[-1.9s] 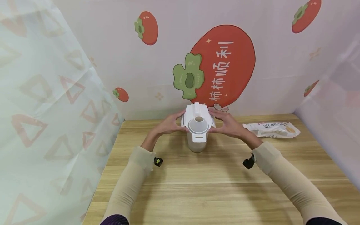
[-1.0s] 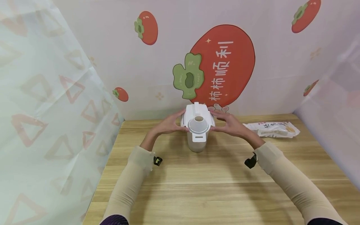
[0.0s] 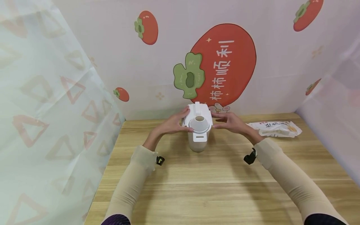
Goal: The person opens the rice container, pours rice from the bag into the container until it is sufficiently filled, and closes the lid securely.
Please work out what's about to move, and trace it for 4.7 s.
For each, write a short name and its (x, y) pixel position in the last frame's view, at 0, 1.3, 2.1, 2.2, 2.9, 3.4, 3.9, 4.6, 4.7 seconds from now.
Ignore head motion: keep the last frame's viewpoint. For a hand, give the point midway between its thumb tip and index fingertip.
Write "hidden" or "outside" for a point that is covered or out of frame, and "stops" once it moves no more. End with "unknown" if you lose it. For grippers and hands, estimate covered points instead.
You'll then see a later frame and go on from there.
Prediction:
right hand: (212, 120) (211, 121) (210, 121) (210, 121) (214, 121) (211, 120) (199, 123) stops

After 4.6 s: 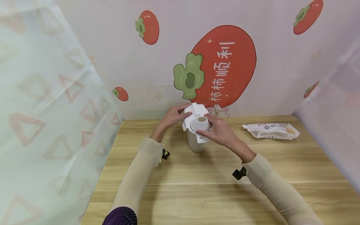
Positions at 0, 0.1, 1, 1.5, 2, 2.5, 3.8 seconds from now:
left hand: (191, 109) (191, 109) (187, 114) (190, 108) (192, 110) (188, 114) (185, 117)
right hand: (199, 126) (200, 126) (212, 119) (212, 119) (212, 119) (212, 117) (214, 114)

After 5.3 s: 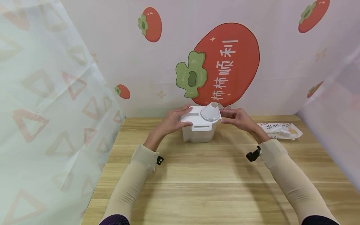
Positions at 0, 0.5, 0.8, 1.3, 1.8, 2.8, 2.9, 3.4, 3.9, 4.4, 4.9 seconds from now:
left hand: (192, 117) (193, 117) (193, 117) (193, 117) (193, 117) (187, 108) (185, 105) (188, 107) (187, 110) (187, 115) (187, 117)
right hand: (220, 117) (220, 117) (220, 117) (220, 117) (219, 120) (221, 115) (221, 115) (214, 116) (214, 113) (214, 111) (212, 109)

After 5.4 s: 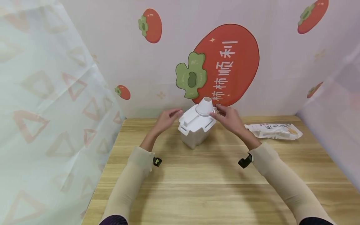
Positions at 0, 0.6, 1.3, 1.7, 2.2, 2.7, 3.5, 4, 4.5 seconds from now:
left hand: (183, 111) (191, 107) (190, 112) (188, 116) (188, 118) (189, 116) (188, 119) stops
right hand: (213, 110) (208, 121) (207, 120) (208, 119) (208, 118) (210, 120) stops

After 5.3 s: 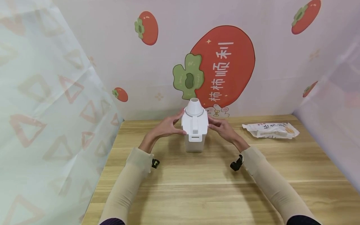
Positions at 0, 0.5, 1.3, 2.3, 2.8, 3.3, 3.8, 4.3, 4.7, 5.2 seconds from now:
left hand: (185, 121) (185, 120) (187, 108) (186, 112) (184, 117) (185, 113) (187, 115) (184, 119) (185, 121) (184, 124)
right hand: (207, 120) (207, 120) (198, 123) (200, 120) (203, 119) (202, 124) (202, 129) (206, 126) (207, 123) (207, 120)

